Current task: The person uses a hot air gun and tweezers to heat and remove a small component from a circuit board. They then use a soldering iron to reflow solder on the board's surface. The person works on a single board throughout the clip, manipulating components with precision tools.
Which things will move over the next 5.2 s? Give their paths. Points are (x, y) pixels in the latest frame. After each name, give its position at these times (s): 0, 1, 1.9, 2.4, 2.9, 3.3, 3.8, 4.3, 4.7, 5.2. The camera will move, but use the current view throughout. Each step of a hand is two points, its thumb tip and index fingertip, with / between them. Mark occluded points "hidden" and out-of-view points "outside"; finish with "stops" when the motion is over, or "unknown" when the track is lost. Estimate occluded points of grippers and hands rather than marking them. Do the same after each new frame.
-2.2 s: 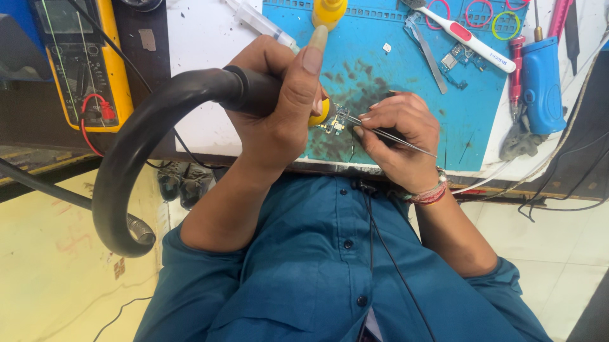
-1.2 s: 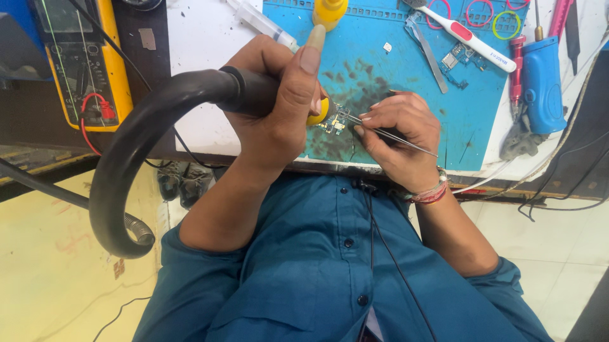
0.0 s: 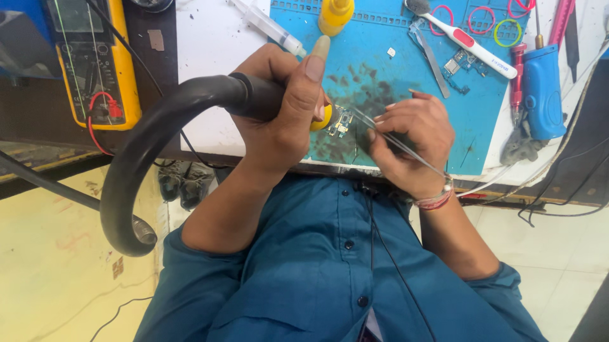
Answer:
right hand: (375, 131)/(382, 127) (368, 131)/(375, 128) stops

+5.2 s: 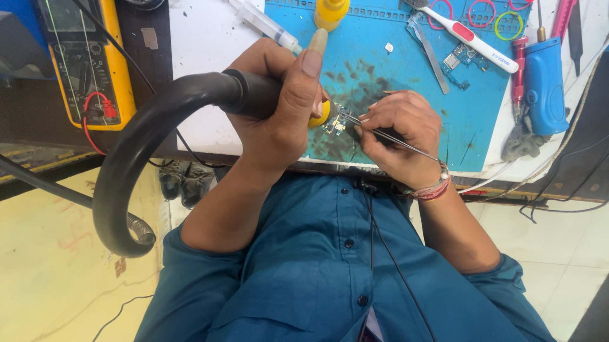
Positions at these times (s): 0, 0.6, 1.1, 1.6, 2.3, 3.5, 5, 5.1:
black and yellow hot air gun: (265, 95) (217, 146) (9, 167) outside outside stops
pointed metal tweezers: (390, 137) (400, 127) (404, 129) (401, 132) (408, 131) (373, 148) (359, 144) (360, 145)
clear plastic syringe: (263, 23) (263, 23) (263, 23) (263, 23) (263, 23) (282, 113) stops
left hand: (313, 65)/(305, 92) (238, 108)/(239, 124) outside/(22, 177) outside/(41, 86) (241, 101)/(243, 77) (295, 113)/(278, 99) stops
right hand: (362, 130)/(369, 126) (374, 116)/(382, 113) (380, 116)/(389, 113) (376, 120)/(386, 117) (381, 117)/(393, 114) (348, 138)/(363, 130) (329, 133)/(343, 129) (329, 134)/(344, 130)

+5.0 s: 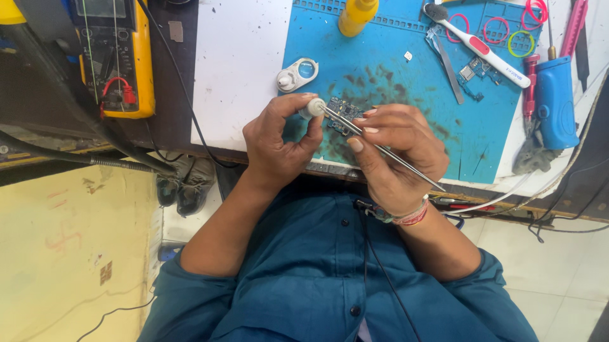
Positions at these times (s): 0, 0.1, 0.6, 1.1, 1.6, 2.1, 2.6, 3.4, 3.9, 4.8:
pointed metal tweezers: (383, 148) (384, 149) (429, 140) (413, 151) (402, 159) (401, 159) (398, 161) (399, 161) (399, 159) (437, 105)
clear plastic syringe: (310, 111) (311, 112) (292, 74) (260, 70) stops
left hand: (320, 114)/(307, 98) (321, 114)/(308, 98) (291, 83)/(285, 55) (338, 143)/(329, 113) (350, 151)/(329, 112) stops
right hand: (353, 137)/(368, 132) (353, 137)/(369, 133) (398, 137)/(412, 128) (390, 142)/(397, 135) (377, 145)/(385, 142) (375, 147)/(384, 143) (374, 148)/(382, 145) (377, 148)/(385, 146) (374, 149)/(382, 145) (434, 124)/(464, 111)

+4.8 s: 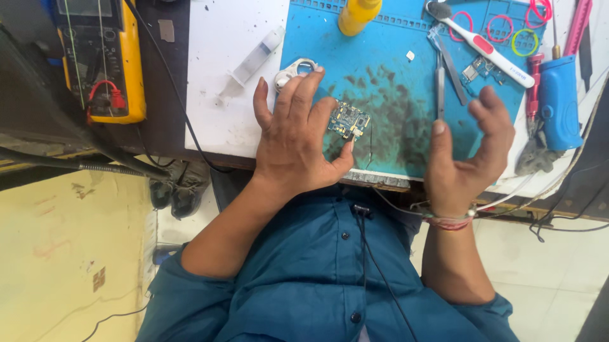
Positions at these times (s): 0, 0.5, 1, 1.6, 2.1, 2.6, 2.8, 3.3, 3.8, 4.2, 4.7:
black soldering iron: hidden hidden hidden (466, 130) (417, 164) (411, 171) (409, 171) stops
left hand: (348, 144)/(331, 106) outside outside (402, 239)/(420, 240) (351, 151)/(338, 124) stops
right hand: (439, 119)/(471, 106) (434, 130)/(459, 122) (437, 131)/(456, 126) (457, 155)/(482, 138) (403, 153)/(413, 148) (395, 158)/(406, 157) (393, 158)/(404, 156) (390, 158)/(400, 156) stops

